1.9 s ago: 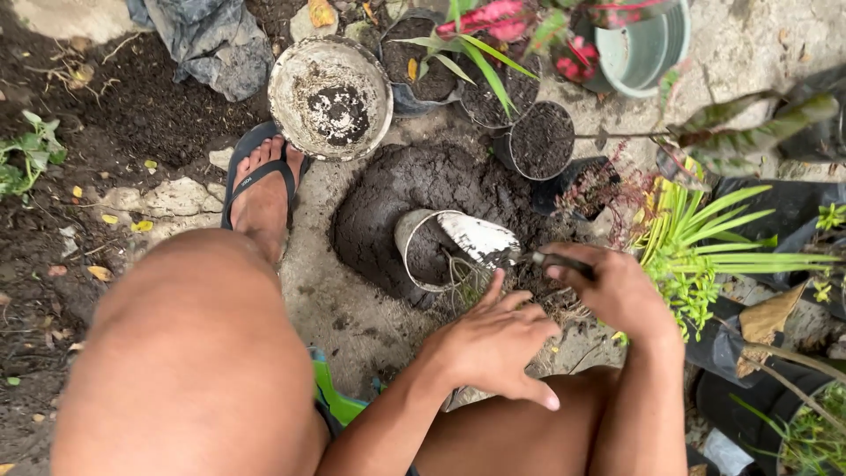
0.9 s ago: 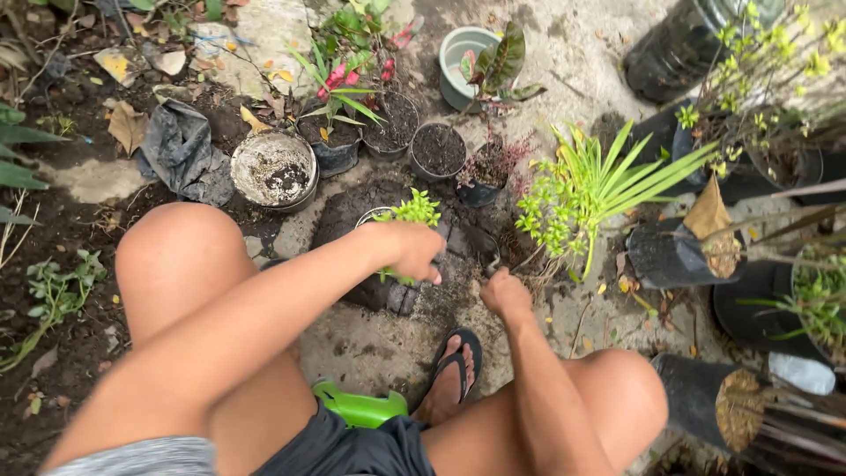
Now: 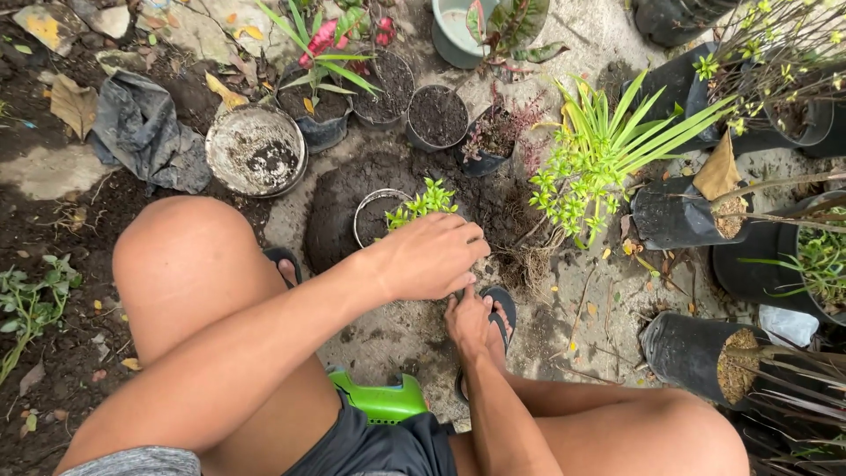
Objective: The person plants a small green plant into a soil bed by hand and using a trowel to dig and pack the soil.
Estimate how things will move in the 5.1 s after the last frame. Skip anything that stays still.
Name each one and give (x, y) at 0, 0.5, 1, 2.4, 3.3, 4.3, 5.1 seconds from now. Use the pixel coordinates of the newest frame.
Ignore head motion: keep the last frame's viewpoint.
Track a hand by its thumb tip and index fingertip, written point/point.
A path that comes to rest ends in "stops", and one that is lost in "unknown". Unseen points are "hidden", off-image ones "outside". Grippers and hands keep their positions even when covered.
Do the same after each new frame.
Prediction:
hand trowel with white blade: (457, 291) (445, 297) (445, 299) (455, 285) (488, 221) (519, 213) (462, 242)
small green leafy plant: (423, 212) (423, 212) (423, 212) (397, 201) (396, 185) (417, 225) (393, 174)
left hand: (473, 278)/(478, 253) (466, 270)/(476, 245) (464, 270)/(474, 246) (410, 263)/(425, 240) (404, 230)/(409, 218) (426, 249)/(429, 243) (420, 211)/(439, 204)
right hand: (449, 303)/(461, 290) (441, 311)/(450, 301) (442, 312)/(451, 304) (447, 321)/(458, 304) (505, 254)/(509, 232) (546, 240)/(544, 218) (467, 253)/(466, 248)

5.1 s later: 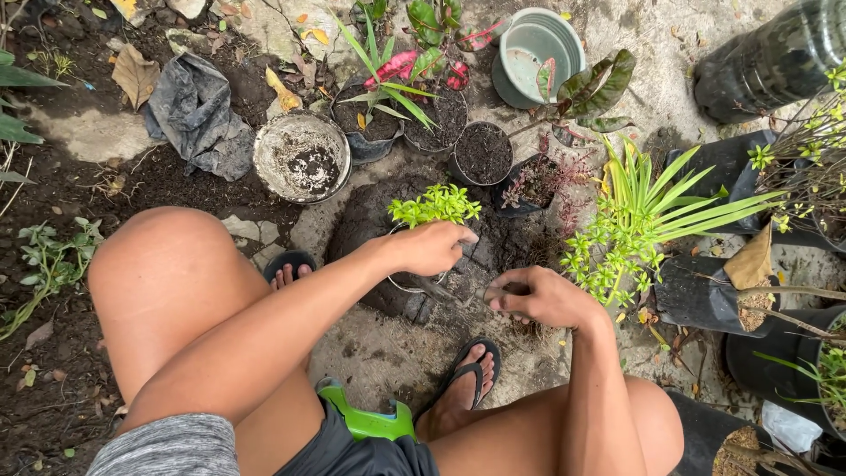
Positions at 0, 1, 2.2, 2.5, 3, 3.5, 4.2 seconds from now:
hand trowel with white blade: (486, 291) (473, 288) (474, 311) (455, 308) (427, 311) (430, 319) (439, 316)
right hand: (491, 305)/(489, 296) (482, 302)/(482, 290) (498, 341)/(493, 309) (472, 340)/(474, 316) (441, 340)/(436, 326) (441, 349)/(443, 337) (444, 349)/(442, 339)

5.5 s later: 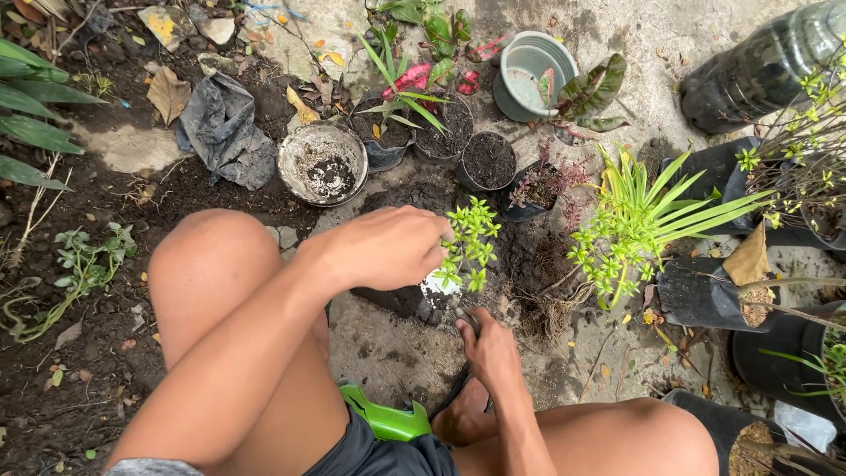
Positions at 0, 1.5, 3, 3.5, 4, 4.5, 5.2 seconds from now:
hand trowel with white blade: (452, 301) (426, 284) (425, 320) (383, 321) (336, 338) (357, 307) (389, 294)
small green leafy plant: (465, 245) (428, 230) (455, 242) stops
left hand: (438, 249)/(423, 262) (337, 253)/(356, 248) (380, 247)/(395, 250) (373, 270)/(395, 247) (376, 257)/(391, 251) (379, 256)/(392, 254) (379, 263)/(399, 251)
right hand: (461, 321)/(463, 317) (431, 313)/(434, 297) (410, 320)/(416, 308) (363, 328)/(363, 321) (345, 348)/(338, 320) (347, 294)/(364, 262) (377, 287)/(386, 267)

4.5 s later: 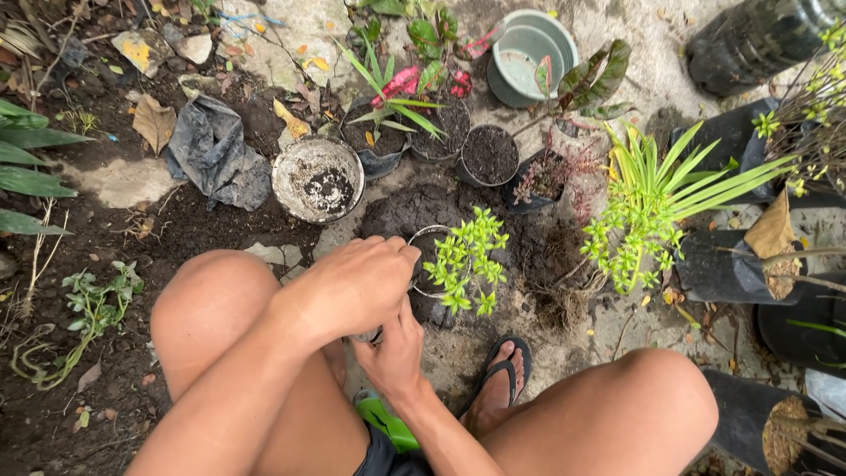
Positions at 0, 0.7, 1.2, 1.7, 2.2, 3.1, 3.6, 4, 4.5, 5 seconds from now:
hand trowel with white blade: (370, 333) (402, 317) (410, 318) (397, 324) (424, 311) (421, 329) (413, 326) (405, 332) (434, 345) (457, 355)
left hand: (387, 284)/(400, 279) (388, 289)/(407, 273) (391, 284)/(407, 275) (392, 283)/(407, 274) (398, 283)/(402, 281) (395, 283)/(403, 283) (395, 291)/(407, 275) (398, 295)/(404, 282) (388, 275)/(408, 273) (395, 293)/(397, 305)
right hand: (358, 321)/(373, 287) (389, 311)/(396, 290) (393, 312)/(405, 286) (382, 318)/(392, 292) (409, 317)/(408, 293) (413, 338)/(413, 314) (399, 329)/(401, 304) (386, 332)/(396, 302) (426, 365)/(421, 338) (447, 369)/(449, 349)

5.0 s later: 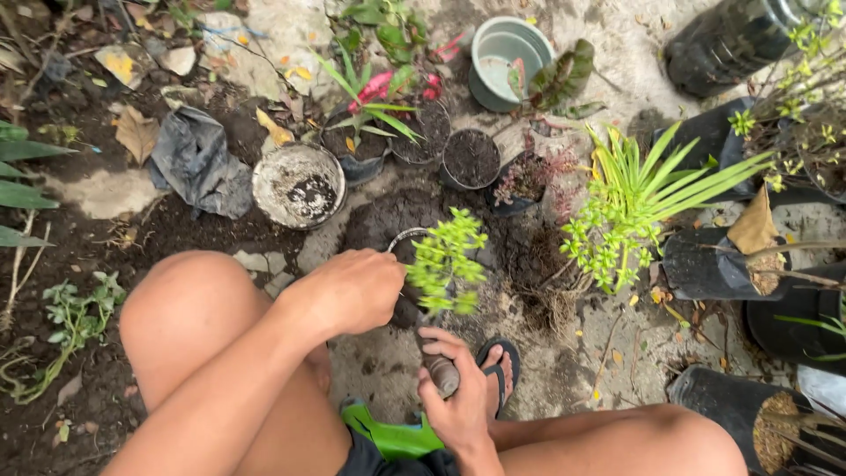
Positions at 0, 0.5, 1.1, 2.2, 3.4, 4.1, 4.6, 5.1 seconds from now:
hand trowel with white blade: (435, 354) (447, 338) (430, 340) (425, 340) (450, 362) (471, 324) (471, 320) (480, 301)
small green leafy plant: (447, 262) (466, 259) (465, 260) (455, 262) (464, 259) (468, 259) (458, 257) (459, 257)
left hand: (370, 292)/(373, 304) (415, 271)/(427, 279) (420, 271)/(453, 254) (446, 343)/(417, 331) (424, 287)/(454, 271) (419, 288)/(448, 277) (414, 288)/(436, 276) (412, 292)/(436, 268)
right hand: (424, 368)/(427, 348) (447, 359)/(452, 343) (422, 356)/(426, 338) (413, 347)/(424, 320) (458, 396)/(446, 382) (474, 341)/(480, 326) (481, 342)/(484, 326) (521, 303)/(516, 310)

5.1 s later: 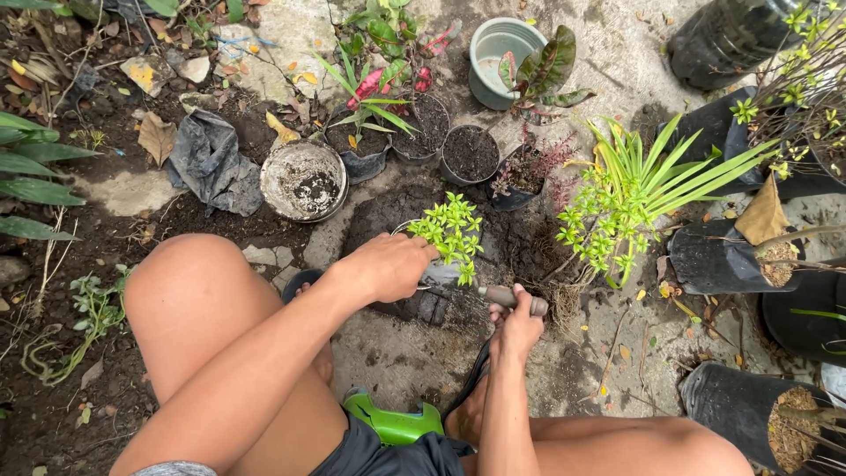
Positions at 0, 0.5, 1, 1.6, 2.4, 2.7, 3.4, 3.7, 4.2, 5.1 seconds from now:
hand trowel with white blade: (478, 290) (497, 284) (485, 293) (507, 292) (505, 274) (516, 259) (497, 286) (499, 289) (476, 293) (474, 301)
left hand: (406, 274)/(431, 252) (402, 277)/(429, 252) (404, 276)/(431, 252) (401, 274)/(424, 258) (446, 329)/(469, 313) (464, 288)/(492, 263) (462, 252)/(476, 240) (458, 308)/(481, 283) (457, 373)/(470, 355) (461, 344)/(477, 328)
right hand: (519, 291)/(515, 298) (542, 290)/(539, 300) (534, 288)/(528, 306) (562, 297)/(554, 312) (528, 288)/(530, 294) (518, 297)/(529, 292) (478, 313)/(493, 311) (485, 312)/(492, 319) (480, 310)/(489, 301) (473, 315)/(483, 308)

